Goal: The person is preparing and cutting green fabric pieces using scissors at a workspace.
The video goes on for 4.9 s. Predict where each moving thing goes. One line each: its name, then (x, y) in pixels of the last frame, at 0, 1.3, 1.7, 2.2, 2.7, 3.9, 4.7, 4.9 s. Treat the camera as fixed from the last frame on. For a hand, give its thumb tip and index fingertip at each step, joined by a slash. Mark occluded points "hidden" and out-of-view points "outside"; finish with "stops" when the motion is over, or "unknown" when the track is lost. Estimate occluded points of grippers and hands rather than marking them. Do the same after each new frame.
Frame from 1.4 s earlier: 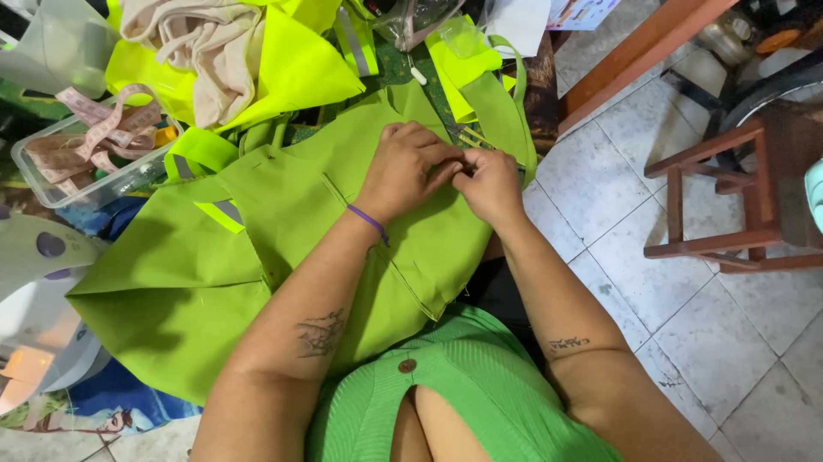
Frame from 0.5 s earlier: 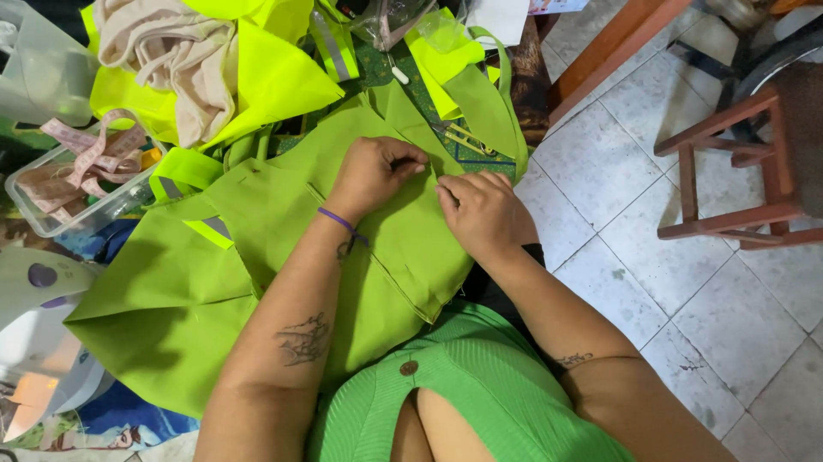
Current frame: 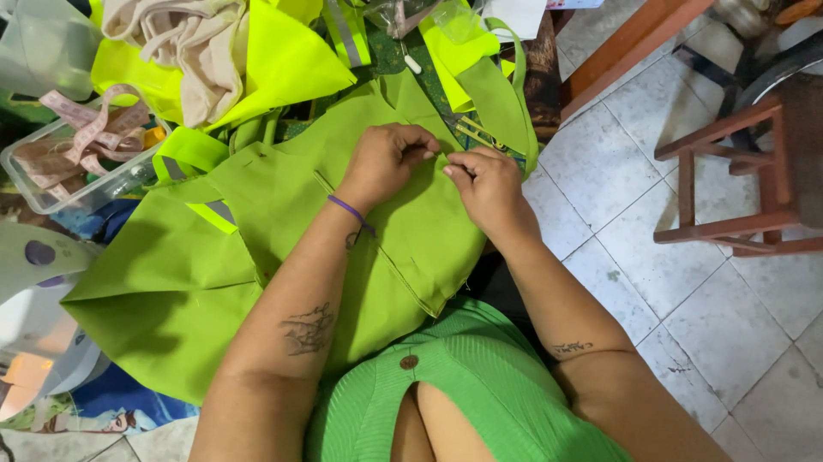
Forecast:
left hand: (432, 153)/(437, 150) (435, 157)/(437, 153) (439, 161)/(436, 154) (437, 160)/(435, 153) (438, 162)/(437, 156) (434, 147)/(435, 143) (304, 115)/(301, 106) (301, 123)/(305, 124)
right hand: (450, 166)/(449, 157) (450, 169)/(441, 161) (450, 168)/(441, 159) (457, 172)/(448, 161) (452, 164)/(444, 157) (451, 168)/(453, 157) (443, 168)/(456, 145) (409, 150)/(419, 123)

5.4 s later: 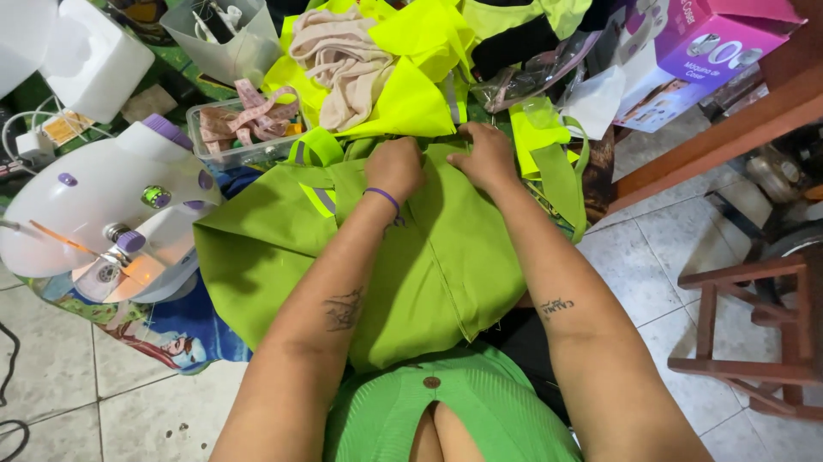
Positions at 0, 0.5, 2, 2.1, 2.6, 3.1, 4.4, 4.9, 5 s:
green fabric panel: (427, 250) (430, 249) (438, 243) (435, 241) (438, 242) (410, 252) (398, 244) (407, 244) (409, 246)
left hand: (414, 166)/(413, 166) (433, 162)/(429, 141) (448, 148)/(447, 134) (450, 150)/(449, 141) (434, 153)/(438, 158) (397, 156)/(403, 161) (320, 251)/(326, 255) (341, 244)/(346, 249) (343, 245)/(348, 250)
right hand: (450, 159)/(462, 133) (449, 163)/(450, 145) (458, 148)/(459, 129) (460, 149)/(460, 129) (380, 124)/(369, 103) (257, 115)/(290, 132) (255, 138)/(288, 135) (272, 142)/(261, 129) (271, 140)/(264, 129)

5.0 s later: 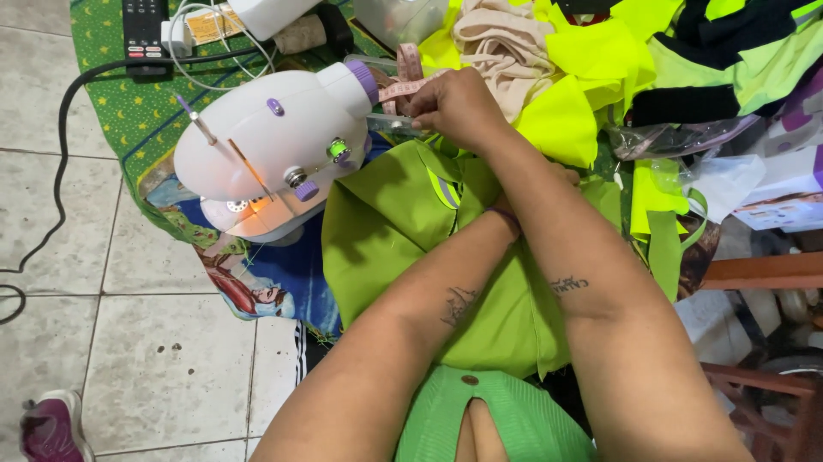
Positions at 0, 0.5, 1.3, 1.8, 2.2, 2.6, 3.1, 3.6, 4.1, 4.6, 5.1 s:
green fabric panel: (514, 282) (516, 286) (510, 296) (509, 296) (509, 297) (509, 296) (510, 298) (518, 287) (521, 288) (529, 282) (533, 280)
small sewing pin: hidden hidden hidden hidden hidden hidden hidden (471, 122) (611, 214) (599, 207) (601, 206)
left hand: (445, 257)/(444, 262) (571, 195)/(561, 204) (572, 193)/(565, 202) (573, 194)/(567, 201) (576, 192)/(568, 199) (578, 191)/(565, 203) (579, 191)/(567, 202) (575, 191)/(569, 194) (571, 200)/(576, 199) (579, 199)/(577, 194) (581, 199)/(585, 196)
right hand: (411, 126)/(410, 112) (425, 98)/(428, 96) (390, 132)/(375, 116) (386, 131)/(384, 125) (382, 121)/(387, 129) (370, 123)/(390, 138) (382, 131)/(375, 121) (467, 122)/(478, 117) (614, 214)/(624, 212) (600, 212)/(606, 210) (605, 213)/(609, 211)

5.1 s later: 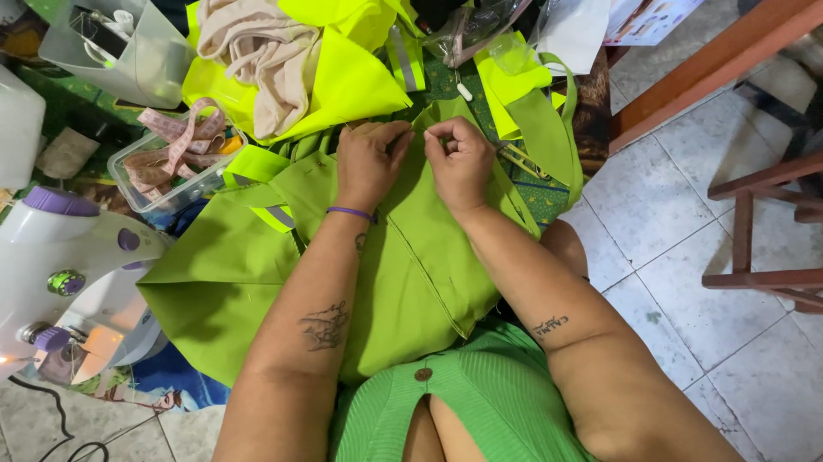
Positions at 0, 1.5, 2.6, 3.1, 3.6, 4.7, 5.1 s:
left hand: (407, 135)/(410, 128) (411, 139)/(417, 128) (409, 145)/(406, 113) stops
right hand: (432, 135)/(431, 133) (439, 124)/(444, 122) (425, 133)/(431, 135) (431, 129)/(435, 130) (419, 140)/(421, 127) stops

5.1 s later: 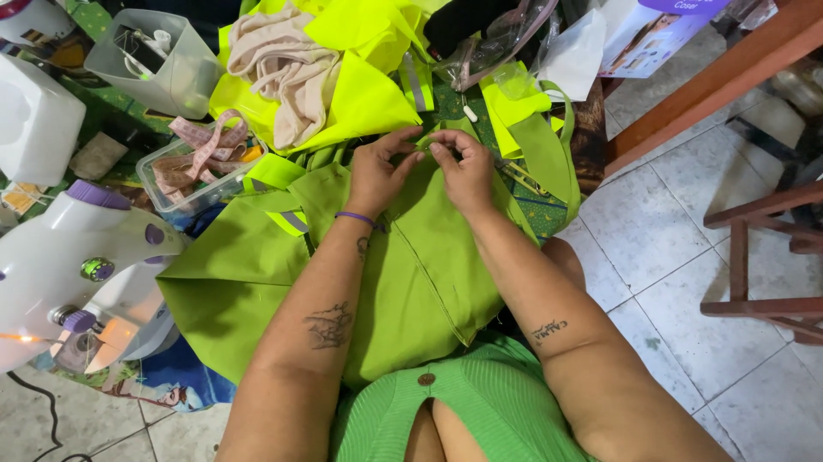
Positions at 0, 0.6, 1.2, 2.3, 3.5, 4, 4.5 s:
green fabric panel: (409, 246) (409, 245) (408, 241) (421, 263) (415, 255) (419, 258) (422, 263)
left hand: (421, 153)/(420, 127) (421, 154)/(419, 129) (382, 123)/(365, 86) (437, 358)/(446, 344) (460, 355)/(470, 340) (465, 359)/(467, 350) (462, 362)/(457, 363)
right hand: (432, 145)/(430, 137) (424, 145)/(425, 138) (441, 135)/(441, 121) (445, 304)/(459, 303) (529, 266)/(527, 257) (535, 285)/(540, 283) (523, 304)/(552, 274)

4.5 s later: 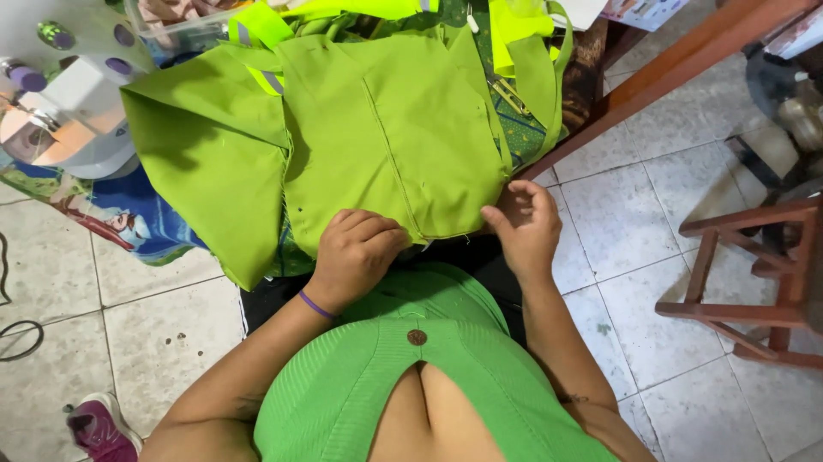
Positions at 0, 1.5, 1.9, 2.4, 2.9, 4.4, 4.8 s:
green fabric panel: (390, 139) (380, 155) (394, 151) (393, 150) (422, 148) (430, 237) (430, 236)
left hand: (408, 233)/(403, 236) (393, 139)/(380, 94) (411, 66)/(402, 33) (404, 35)/(404, 37) (405, 80)/(398, 88) (474, 205)/(506, 158) (459, 176)/(427, 169)
right hand: (481, 209)/(515, 186) (436, 108)/(455, 85) (474, 95)/(490, 82) (500, 89)/(508, 81) (601, 33)/(592, 44) (541, 205)/(528, 196) (529, 171)/(539, 172)

